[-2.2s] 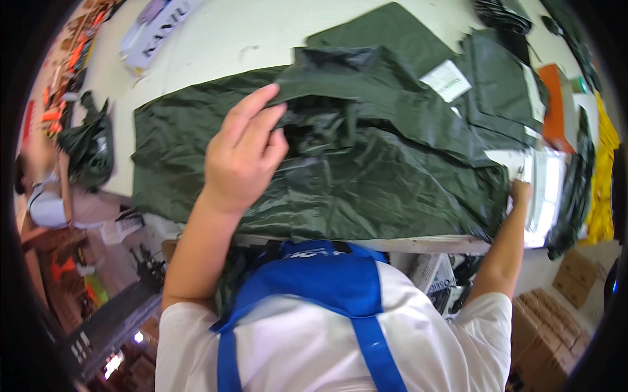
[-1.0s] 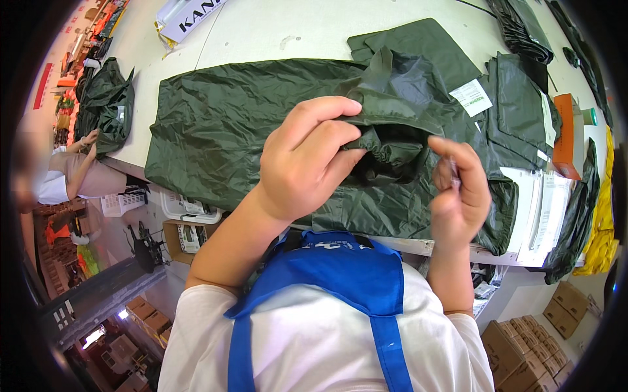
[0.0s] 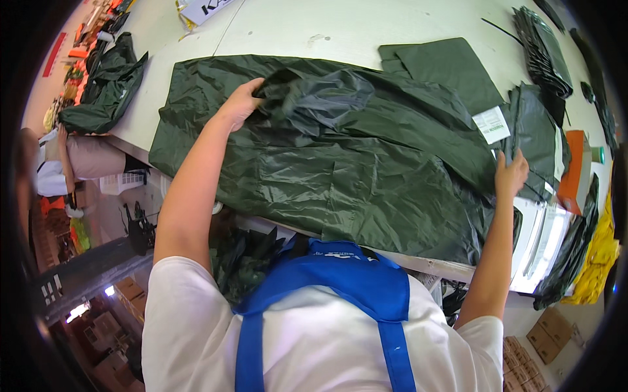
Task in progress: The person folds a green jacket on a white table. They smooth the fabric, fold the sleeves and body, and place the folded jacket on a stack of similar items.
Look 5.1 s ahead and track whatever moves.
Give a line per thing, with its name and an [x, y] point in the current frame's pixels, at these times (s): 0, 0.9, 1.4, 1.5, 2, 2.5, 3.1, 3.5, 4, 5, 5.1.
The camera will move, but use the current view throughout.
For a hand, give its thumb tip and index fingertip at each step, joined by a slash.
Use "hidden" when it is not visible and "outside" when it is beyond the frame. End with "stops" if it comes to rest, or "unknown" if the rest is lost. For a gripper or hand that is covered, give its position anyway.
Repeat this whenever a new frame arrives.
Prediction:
dark green jacket: [329, 157] [311, 151] [306, 146] [305, 147] [305, 142] [324, 151] [305, 165] [299, 157] [341, 163] [326, 150] [332, 148]
small thread snips: [494, 173] [515, 171] stops
left hand: [271, 105]/[276, 84] [262, 86]/[266, 85] [253, 99]/[255, 99] [242, 109]/[244, 105] [257, 61]/[254, 60] [305, 132]/[303, 122] [239, 144]/[230, 138] [229, 148]/[222, 125] [289, 190]/[297, 162] [264, 72]/[258, 58] [278, 73]/[275, 53]
right hand: [503, 154]/[519, 149] [443, 140]/[454, 119] [453, 98]/[457, 103] [450, 98]/[458, 101] [447, 95]/[454, 83] [443, 175]/[452, 171] [447, 206]/[452, 213] [444, 198]/[450, 204] [478, 244]/[478, 241] [432, 131]/[441, 110] [432, 130]/[440, 110]

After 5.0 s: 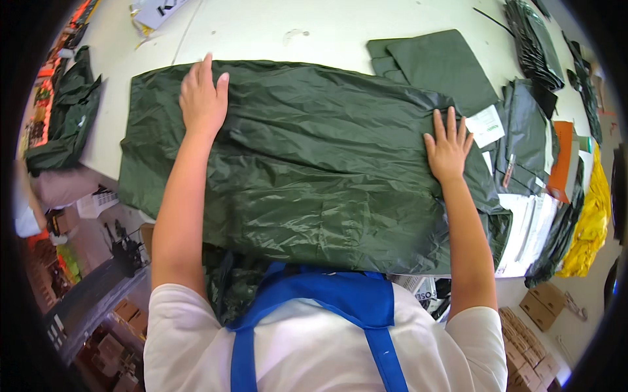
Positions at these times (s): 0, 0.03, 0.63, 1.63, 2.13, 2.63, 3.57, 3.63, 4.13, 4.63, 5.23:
dark green jacket: [314, 167] [321, 164] [299, 169] [352, 210] [289, 190] [253, 177] [295, 214] [309, 233] [464, 214] [436, 219] [426, 210]
left hand: [234, 79]/[226, 62] [251, 79]/[245, 55] [242, 76]/[247, 63] [256, 202]/[253, 171] [269, 200]/[264, 169] [197, 162]/[192, 138] unknown
right hand: [427, 134]/[436, 112] [427, 134]/[436, 112] [457, 111]/[450, 98] [503, 210]/[504, 196] [381, 232]/[382, 196] [355, 224]/[361, 196] [296, 241]/[316, 207] [297, 236]/[313, 205] [295, 237]/[292, 210] [490, 231]/[492, 223] [509, 213]/[523, 206]

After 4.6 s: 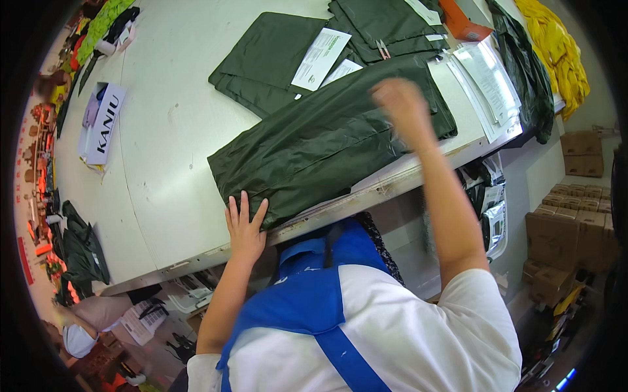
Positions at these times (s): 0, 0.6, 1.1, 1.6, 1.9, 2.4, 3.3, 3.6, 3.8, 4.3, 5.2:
dark green jacket: [329, 142] [331, 145] [336, 147] [334, 142] [413, 116] [417, 136] [402, 141] [337, 171] [319, 173] [290, 170] [289, 182]
left hand: [263, 226]/[267, 199] [282, 178]/[270, 147] [280, 182]/[256, 151] [248, 176]/[240, 156] [371, 145]/[348, 106] [373, 159]/[347, 139] [353, 158]/[350, 151] [275, 213]/[280, 181] [240, 198]/[271, 184] [298, 212]/[298, 195] [315, 200]/[318, 199]
right hand: [384, 110]/[388, 103] [434, 90]/[443, 72] [412, 99]/[422, 78] [342, 128]/[344, 112] [380, 118]/[363, 115] [438, 161]/[420, 155] [442, 121]/[439, 118] [398, 182]/[408, 148] [376, 169]/[374, 163] [342, 211]/[343, 202] [326, 163]/[309, 145]

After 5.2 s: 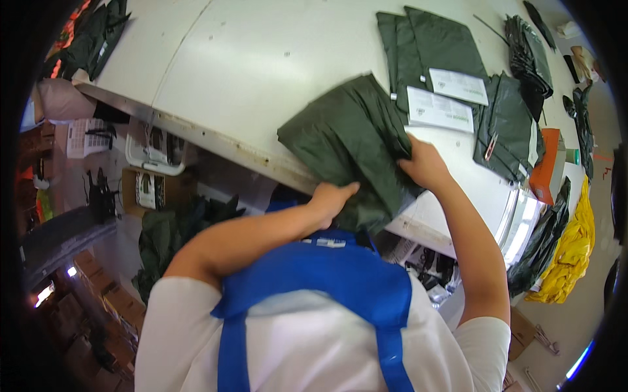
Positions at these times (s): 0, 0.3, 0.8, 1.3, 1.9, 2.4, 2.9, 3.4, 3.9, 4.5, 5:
dark green jacket: [351, 152] [339, 146] [309, 170] [428, 179] [486, 151] [403, 121] [350, 178] [374, 143] [375, 158] [380, 144] [345, 151]
green fabric pouch with white label: [446, 54] [446, 54] [446, 54] [446, 46] [387, 78] [327, 87] [328, 72] [307, 69] [357, 61] [386, 71] [348, 82]
left hand: [357, 185]/[353, 185] [366, 193]/[371, 198] [309, 129]/[321, 112] [432, 74]/[411, 53] [335, 109]/[340, 85] [326, 164]/[331, 136] [300, 112]/[320, 93] [352, 141]/[364, 117] [341, 134]/[351, 116] [339, 155]/[345, 120] [328, 143]/[327, 115]
right hand: [398, 170]/[396, 143] [356, 211]/[388, 155] [367, 227]/[368, 178] [436, 237]/[446, 215] [477, 204]/[465, 179] [406, 154]/[401, 143] [416, 203]/[402, 175] [373, 171]/[388, 136] [379, 146]/[391, 132] [385, 119]/[401, 111] [377, 128]/[377, 122]

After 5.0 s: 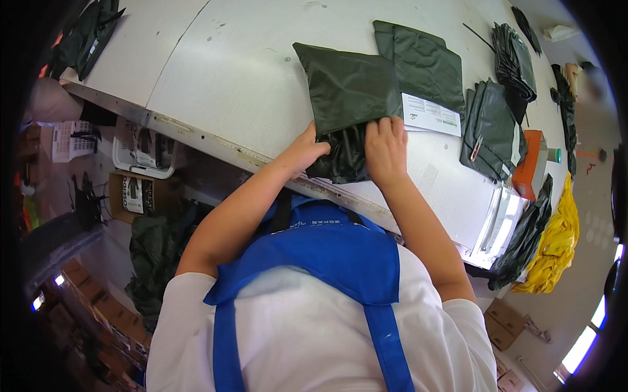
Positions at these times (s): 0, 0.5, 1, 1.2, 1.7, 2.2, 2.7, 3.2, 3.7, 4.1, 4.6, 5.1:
dark green jacket: [345, 155] [347, 153] [337, 167] [343, 165] [328, 160] [333, 182] [330, 127] [343, 146] [357, 155] [363, 158] [368, 156] [361, 156]
green fabric pouch with white label: [351, 90] [353, 92] [340, 98] [344, 99] [333, 92] [331, 121] [384, 145] [378, 178] [388, 180] [393, 182] [395, 187] [388, 191]
left hand: [330, 148]/[327, 120] [325, 150]/[322, 117] [322, 156]/[315, 125] [318, 156]/[308, 127] [313, 147]/[302, 122] [301, 181]/[295, 146] [322, 106]/[309, 92] [334, 126]/[325, 123] [343, 139]/[344, 137] [350, 151]/[359, 148] [353, 147]/[352, 139] [349, 127]/[348, 121]
right hand: [376, 134]/[376, 128] [366, 129]/[370, 120] [328, 123]/[332, 104] [337, 111]/[342, 95] [310, 113]/[311, 103] [365, 165]/[372, 159] [373, 184]/[369, 175] [365, 120]/[367, 101] [385, 133]/[376, 115] [393, 143]/[385, 117] [395, 127]/[387, 112] [377, 136]/[378, 124]

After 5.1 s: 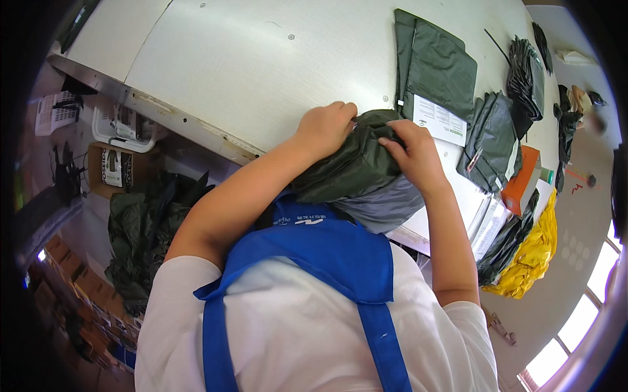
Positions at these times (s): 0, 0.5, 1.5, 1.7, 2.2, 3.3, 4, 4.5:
dark green jacket: [361, 159] [357, 165] [364, 163] [364, 165] [366, 159] [371, 155] [355, 149] [339, 161]
green fabric pouch with white label: [385, 201] [390, 186] [407, 171] [410, 172] [408, 170] [402, 162] [388, 156] [376, 152]
left hand: [352, 123]/[351, 117] [360, 123]/[355, 122] [339, 145]/[338, 139] [334, 160]/[335, 154] [345, 154]/[343, 150] [335, 168]/[332, 160] [323, 169]/[325, 168] [319, 144]/[312, 132]
right hand: [383, 142]/[386, 128] [370, 126]/[400, 108] [381, 155]/[392, 132] [377, 157]/[389, 132] [358, 190]/[375, 156] [373, 180]/[383, 150] [335, 171]/[336, 146] [332, 131]/[342, 107]

